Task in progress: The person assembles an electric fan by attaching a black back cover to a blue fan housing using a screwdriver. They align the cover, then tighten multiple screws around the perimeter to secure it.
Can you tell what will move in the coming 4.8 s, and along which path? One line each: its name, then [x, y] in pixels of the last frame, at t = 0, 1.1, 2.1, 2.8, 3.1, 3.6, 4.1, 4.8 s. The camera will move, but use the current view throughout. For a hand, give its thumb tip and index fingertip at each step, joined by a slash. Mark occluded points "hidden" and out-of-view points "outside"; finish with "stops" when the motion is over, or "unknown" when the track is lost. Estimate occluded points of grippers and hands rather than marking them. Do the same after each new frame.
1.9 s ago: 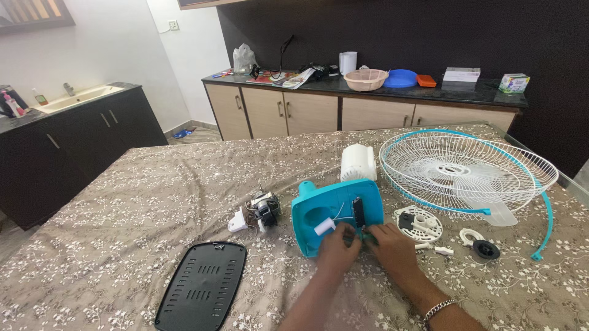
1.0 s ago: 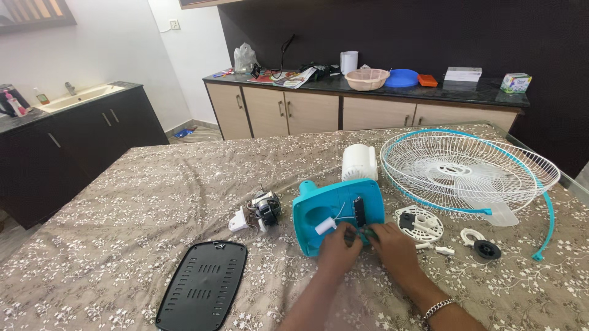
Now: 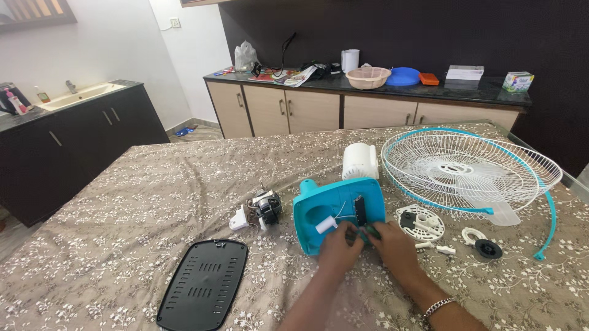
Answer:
green-handled screwdriver: [370, 231] [366, 233] [366, 233] [399, 225] [388, 231] [382, 240] [376, 246] [376, 242]
right hand: [367, 235]/[373, 232] [367, 238]/[371, 228] [366, 240]/[370, 228] [396, 218]/[393, 225] [378, 237]/[382, 229] [376, 244]/[377, 233] [372, 250]/[374, 241] [372, 245]/[378, 237]

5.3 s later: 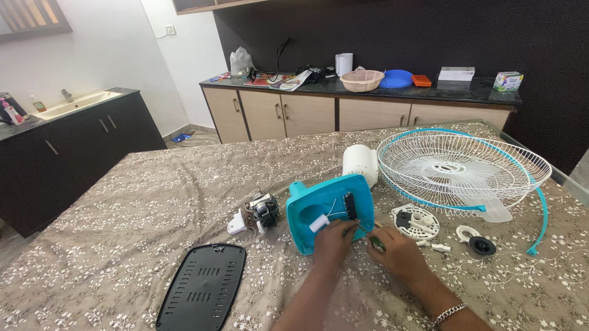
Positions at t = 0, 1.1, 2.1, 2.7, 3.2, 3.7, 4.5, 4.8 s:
green-handled screwdriver: [374, 240] [373, 226] [374, 237] [374, 236] [373, 235] [377, 236] [372, 234] [369, 234]
left hand: [356, 229]/[357, 223] [363, 243]/[359, 240] stops
right hand: [369, 247]/[372, 236] [372, 234]/[374, 219] [370, 242]/[373, 234] [370, 241]/[373, 224] [369, 240]/[382, 229] [372, 235]/[380, 236] [369, 237]/[382, 228] [370, 237]/[382, 237]

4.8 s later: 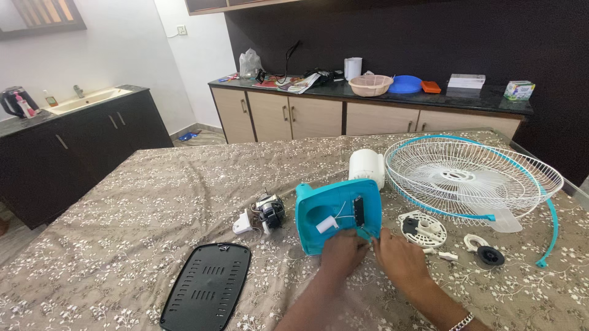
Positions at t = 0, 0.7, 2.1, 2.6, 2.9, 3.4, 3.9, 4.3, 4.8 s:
green-handled screwdriver: [374, 238] [372, 237] [367, 232] [368, 233] [369, 230] stops
left hand: [368, 248]/[364, 246] [367, 248]/[365, 244] [367, 249]/[365, 246] [342, 227]/[330, 221] [299, 213]/[299, 209] [307, 218]/[305, 212] stops
right hand: [374, 242]/[387, 242] [372, 242]/[382, 240] [370, 234]/[379, 237] [369, 237]/[376, 235] [371, 237]/[377, 232] [373, 230]/[375, 235] [370, 233]/[377, 232] [372, 230]/[374, 232] [370, 234]/[378, 233]

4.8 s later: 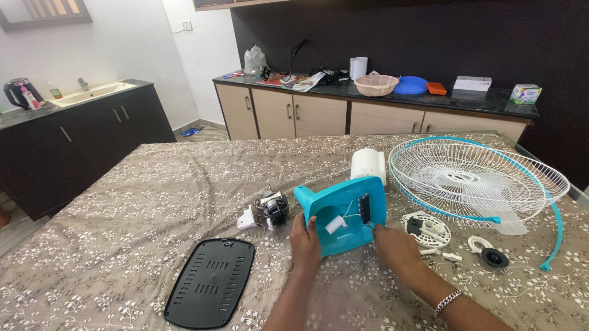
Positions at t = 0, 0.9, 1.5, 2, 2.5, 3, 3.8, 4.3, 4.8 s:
green-handled screwdriver: [372, 227] [392, 235] [403, 251] [398, 255] [398, 255] [396, 256] [394, 258] [393, 260] [397, 253]
bunch of small screws: [227, 243] [227, 243] [227, 243] hidden hidden hidden hidden hidden [242, 243]
left hand: [312, 217]/[309, 212] [299, 210]/[300, 209] [298, 205]/[292, 202] [243, 249]/[226, 234] [235, 247]/[228, 240] [235, 246]/[231, 240] [240, 247]/[238, 247] [244, 251]/[238, 248] [245, 242]/[240, 245]
right hand: [375, 235]/[383, 235] [389, 243]/[388, 241] [395, 253]/[396, 246] [394, 259]/[396, 250] [394, 258]/[395, 251] [390, 260]/[391, 252] [387, 261]/[387, 251] [386, 262]/[386, 253] [381, 252]/[380, 247]

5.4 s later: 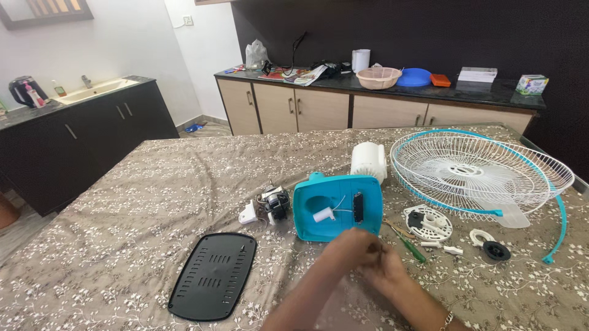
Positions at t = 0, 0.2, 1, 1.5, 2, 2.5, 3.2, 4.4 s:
bunch of small screws: [345, 244] [379, 247] [390, 245] [386, 248] hidden hidden hidden hidden
left hand: [376, 256]/[381, 248] [362, 241]/[366, 228] [247, 247]/[239, 248] [305, 230]/[300, 232] [358, 226]/[348, 217] [229, 226]/[215, 228] [214, 229]/[186, 245] [235, 188]/[252, 209]
right hand: [379, 243]/[362, 238] [382, 236]/[371, 234] [397, 229]/[381, 232] [393, 231]/[375, 235] [388, 232]/[384, 244] [388, 241]/[393, 241] [386, 245]/[392, 238] [347, 249]/[338, 236]

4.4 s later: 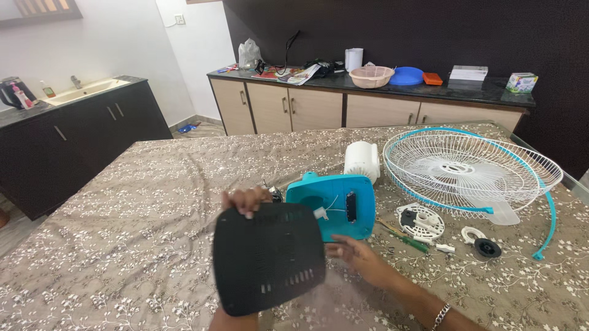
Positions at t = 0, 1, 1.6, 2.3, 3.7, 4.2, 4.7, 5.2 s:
black vented cover: hidden [330, 210] [328, 210] [328, 211] [326, 194] [327, 207] stops
left hand: [221, 192]/[239, 213] [291, 219]/[287, 212] [289, 214]/[285, 206] [287, 205]/[283, 195] stops
right hand: [338, 250]/[329, 237] [375, 212]/[379, 198] [373, 213]/[377, 199] [368, 219]/[368, 212] [377, 202]/[386, 185] [372, 216]/[375, 207] [376, 219]/[378, 212] [375, 219]/[378, 213]

